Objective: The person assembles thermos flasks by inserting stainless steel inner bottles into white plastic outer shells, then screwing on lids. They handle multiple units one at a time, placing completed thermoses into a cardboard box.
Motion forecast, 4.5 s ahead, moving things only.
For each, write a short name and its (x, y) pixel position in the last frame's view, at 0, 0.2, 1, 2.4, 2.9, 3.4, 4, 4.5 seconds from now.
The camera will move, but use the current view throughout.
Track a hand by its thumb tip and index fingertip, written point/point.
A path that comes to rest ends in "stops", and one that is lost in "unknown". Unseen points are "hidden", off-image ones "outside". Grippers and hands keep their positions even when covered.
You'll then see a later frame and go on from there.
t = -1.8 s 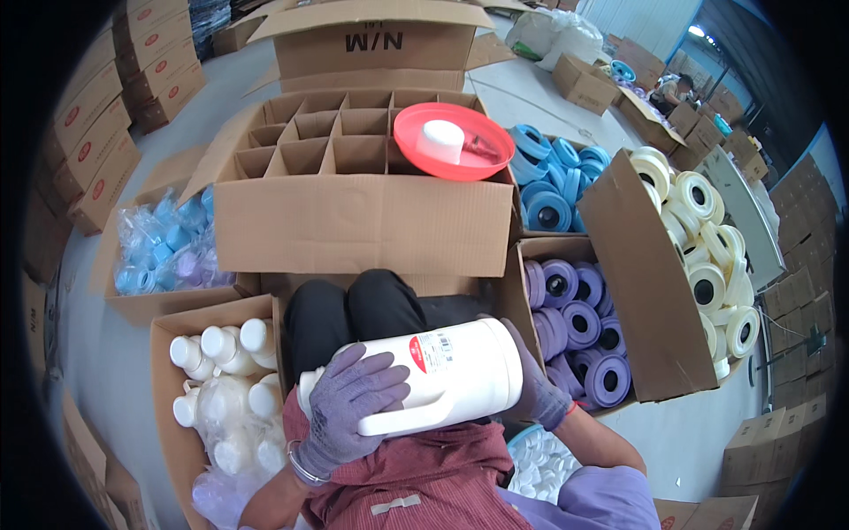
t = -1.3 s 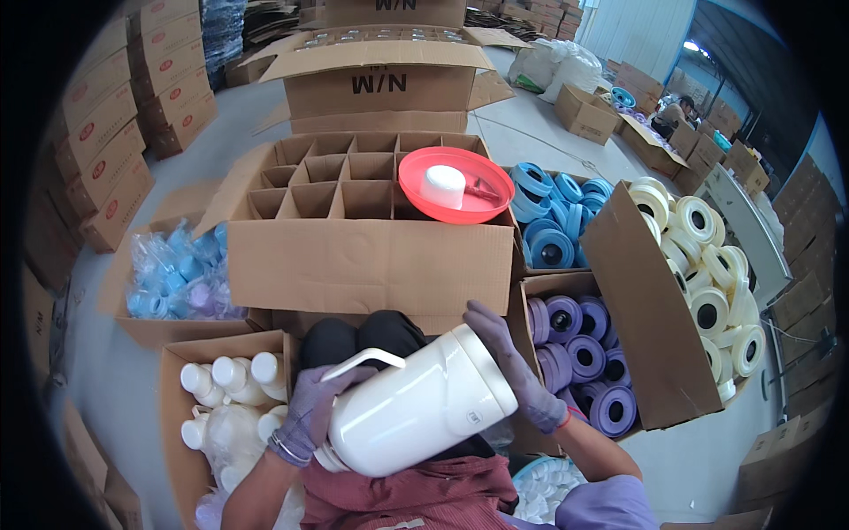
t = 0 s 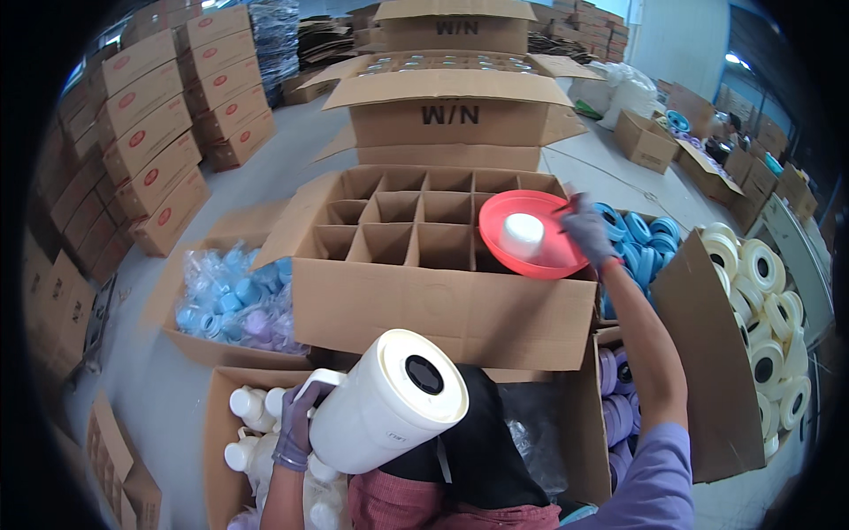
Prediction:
white thermos with handle and red label: (385, 404) (387, 404) (408, 397) (446, 468) (396, 397) (343, 366) (442, 488) (442, 488)
white cup lid: (521, 235) (521, 235) (521, 235) (521, 235) (526, 230) (462, 367) (424, 415) (424, 415)
small red hand tool: (564, 212) (531, 279) (505, 372) (539, 213) (550, 224) (558, 232) stops
clear plastic bag: hidden hidden hidden hidden hidden hidden (526, 441) (534, 412)
left hand: (322, 388)/(337, 391) (325, 383)/(340, 389) (349, 404)/(357, 390) (396, 482)/(397, 447) (378, 441)/(385, 427) (368, 419)/(368, 410) (324, 482)/(336, 464) (506, 410)/(510, 397)
right hand: (562, 217)/(566, 208) (522, 287)/(524, 266) (493, 371)/(498, 380) (540, 238)/(546, 227) (509, 235)/(516, 206) (453, 337)/(435, 334) (522, 396)/(530, 391) (543, 445)/(550, 425)

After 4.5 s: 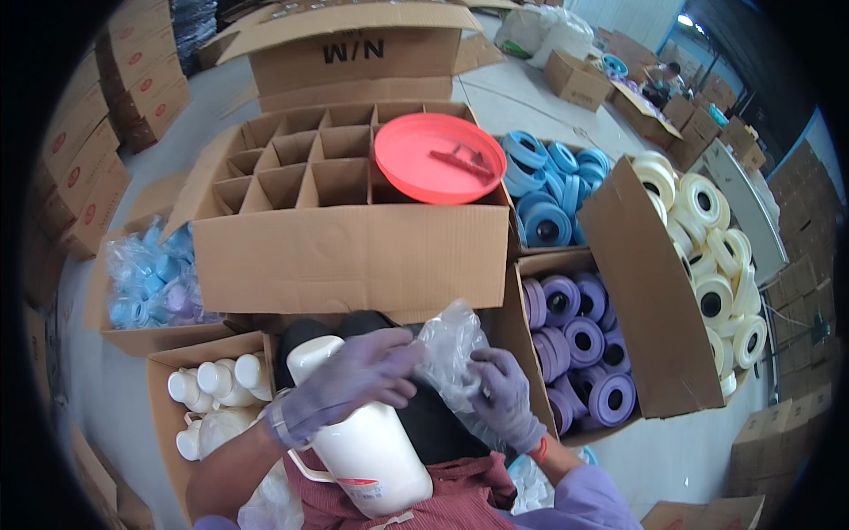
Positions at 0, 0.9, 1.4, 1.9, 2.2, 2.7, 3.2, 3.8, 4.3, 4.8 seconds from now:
white thermos with handle and red label: (367, 450) (367, 450) (384, 422) (247, 492) (191, 502) (206, 487) stops
white thermos outer shell: (192, 440) (192, 440) (192, 440) (192, 440) (192, 440) (192, 440) (184, 438) (220, 408) (325, 400) (322, 396)
white cup lid: (313, 359) (313, 359) (360, 356) (177, 509) (175, 524) (202, 485) hidden hidden hidden hidden
small red hand tool: (466, 160) (466, 160) (466, 160) (466, 160) (466, 160) (466, 160) (466, 160) (466, 160) (466, 160) (590, 235)
clear plastic bag: (454, 352) (325, 306) (397, 408) (249, 493) (183, 508) (205, 487) stops
round red plastic tray: (439, 158) (439, 158) (439, 158) (439, 158) (439, 158) (439, 158) (439, 158) (439, 158) (441, 155) (579, 236)
left hand: (409, 354)/(417, 339) (283, 380)/(270, 363) (311, 476)/(310, 469) (282, 523)/(274, 514) (224, 522)/(213, 517) (218, 493)/(215, 496) (182, 437)/(153, 424) (257, 442)/(201, 371) (275, 369)/(286, 345) (225, 293)/(233, 280)
right hand: (471, 388)/(474, 367) (391, 291)/(386, 282) (466, 486)/(455, 481) (318, 467)/(306, 460) (269, 456)/(252, 444) (291, 432)/(272, 416) (278, 431)/(264, 416) (332, 439)/(291, 393) (455, 197)/(456, 168) (560, 297)/(567, 299)

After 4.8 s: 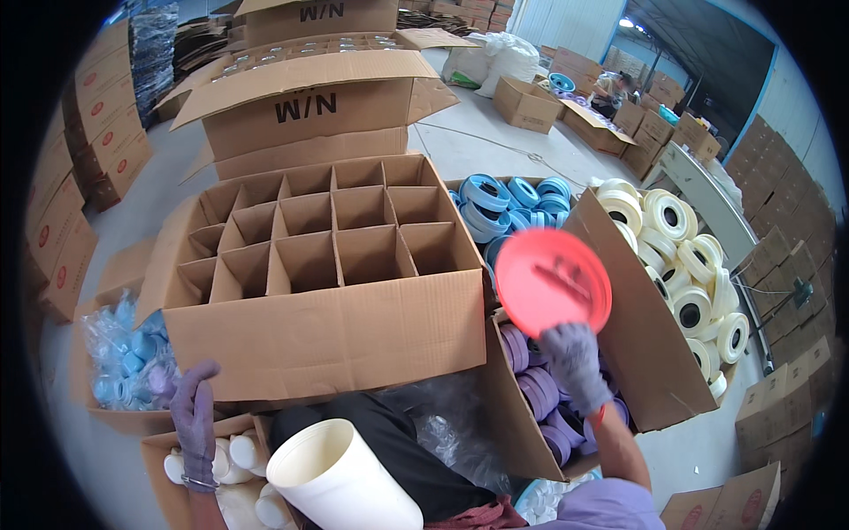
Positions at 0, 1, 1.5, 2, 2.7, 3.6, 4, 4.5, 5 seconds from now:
white thermos outer shell: (345, 484) (345, 484) (345, 484) hidden hidden (358, 466) hidden hidden hidden
small red hand tool: (562, 277) hidden hidden hidden hidden (561, 370) stops
round red plastic tray: (553, 285) (546, 346) stops
empty cardboard box with dividers: (322, 276) (321, 255) (202, 246) hidden hidden hidden hidden hidden hidden
left hand: (210, 386)/(215, 371) (267, 309)/(232, 276) (154, 444)/(104, 430) unknown
right hand: (541, 343)/(548, 345) (339, 381)/(335, 360) (311, 339)/(300, 336) unknown

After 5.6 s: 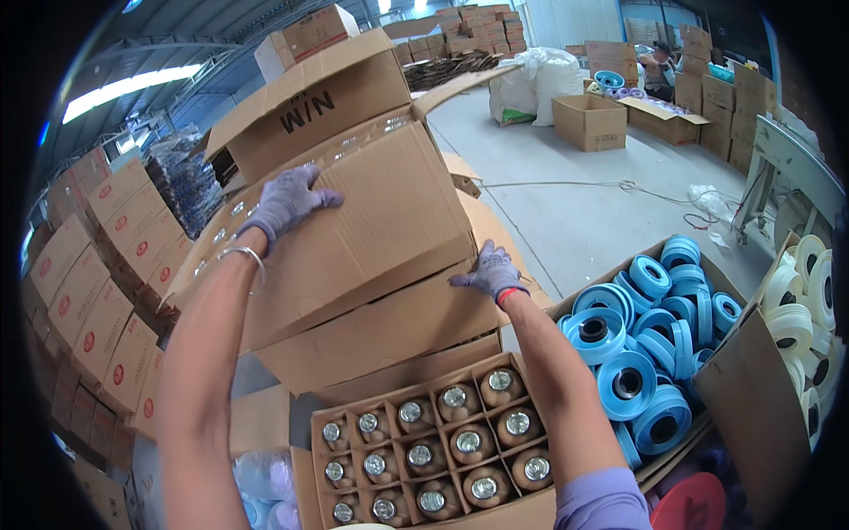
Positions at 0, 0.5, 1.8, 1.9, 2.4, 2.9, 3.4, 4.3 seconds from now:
cardboard box of silver inner bottles: (332, 232) (355, 247) (366, 406) (371, 411) (374, 473) (416, 451) (370, 506) (386, 522)
left hand: (339, 198)/(313, 190) (313, 306)/(294, 270) outside outside outside (282, 519)/(267, 506) (272, 516)/(271, 508) outside
right hand: (452, 283)/(487, 249) (481, 263)/(492, 244) (513, 354)/(505, 353) (512, 352)/(505, 351) (548, 392)/(540, 391) (628, 453)/(617, 454) (597, 447)/(624, 405) (589, 426)/(619, 381)

